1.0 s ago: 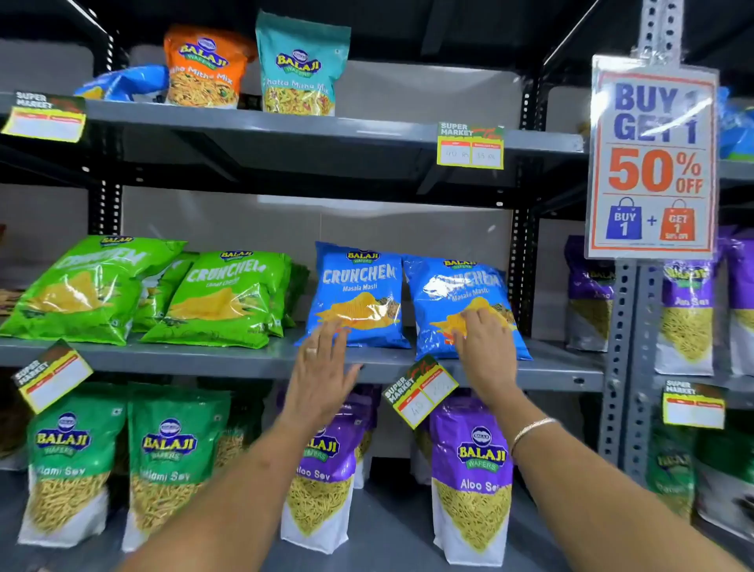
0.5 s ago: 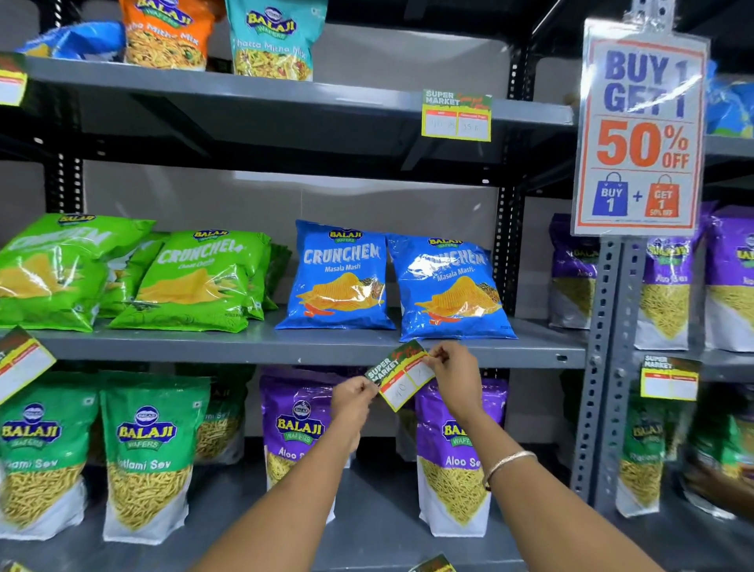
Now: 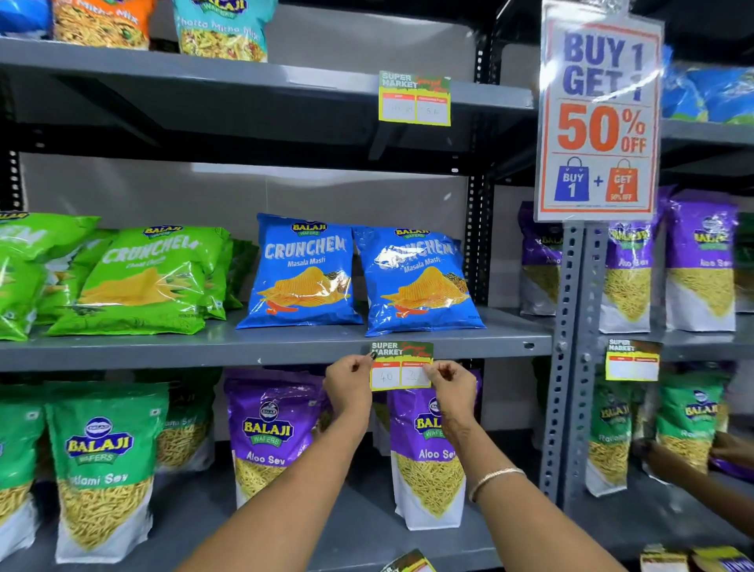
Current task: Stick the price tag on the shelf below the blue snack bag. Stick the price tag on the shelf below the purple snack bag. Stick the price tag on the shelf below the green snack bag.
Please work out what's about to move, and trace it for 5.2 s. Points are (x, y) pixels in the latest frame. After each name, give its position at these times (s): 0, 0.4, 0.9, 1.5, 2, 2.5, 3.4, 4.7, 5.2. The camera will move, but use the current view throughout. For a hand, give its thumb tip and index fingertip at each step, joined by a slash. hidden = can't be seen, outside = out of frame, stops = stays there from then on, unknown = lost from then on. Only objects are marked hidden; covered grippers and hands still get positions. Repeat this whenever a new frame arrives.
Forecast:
yellow and green price tag: (410, 565) (410, 565) (410, 565) (410, 565) outside outside (417, 563) hidden hidden
left hand: (365, 356)/(369, 365) (366, 357)/(373, 369) (383, 349)/(379, 363) (381, 435)/(379, 440) outside outside (398, 570)/outside outside outside
right hand: (425, 367)/(425, 370) (427, 363)/(426, 368) (410, 343)/(420, 357) (434, 452)/(436, 463) outside/(423, 571) (439, 569)/(440, 571) (412, 565)/(431, 554) outside outside

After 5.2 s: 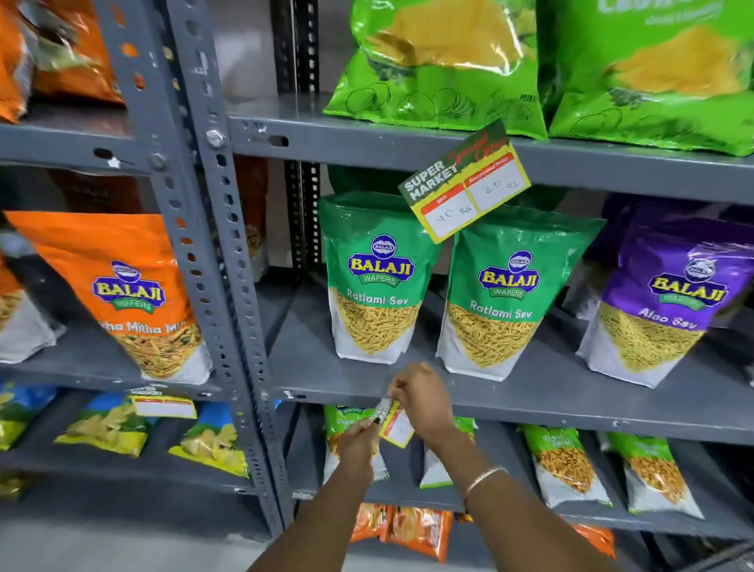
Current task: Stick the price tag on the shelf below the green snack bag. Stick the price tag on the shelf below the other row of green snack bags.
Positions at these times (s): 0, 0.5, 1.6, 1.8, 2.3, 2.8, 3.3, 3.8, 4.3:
yellow and green price tag: (395, 422) (410, 424) (413, 420) (411, 420) (411, 420) hidden hidden hidden hidden
yellow and green price tag: (464, 182) (464, 182) (464, 182) (464, 182) (464, 182) (462, 190) (461, 214) (465, 189) (466, 187)
left hand: (380, 430)/(381, 425) (383, 412)/(383, 413) (391, 407)/(383, 416) (393, 407)/(386, 404) (391, 406)/(388, 406) (395, 250)/(404, 252) (406, 207)/(424, 215) (414, 180)/(432, 184) (431, 171)/(432, 187)
right hand: (393, 393)/(391, 400) (444, 417)/(435, 420) (439, 407)/(463, 411) (411, 406)/(448, 417) (425, 404)/(442, 411) (515, 197)/(531, 185) (511, 181)/(515, 182) (525, 157)/(526, 168) (519, 159)/(549, 185)

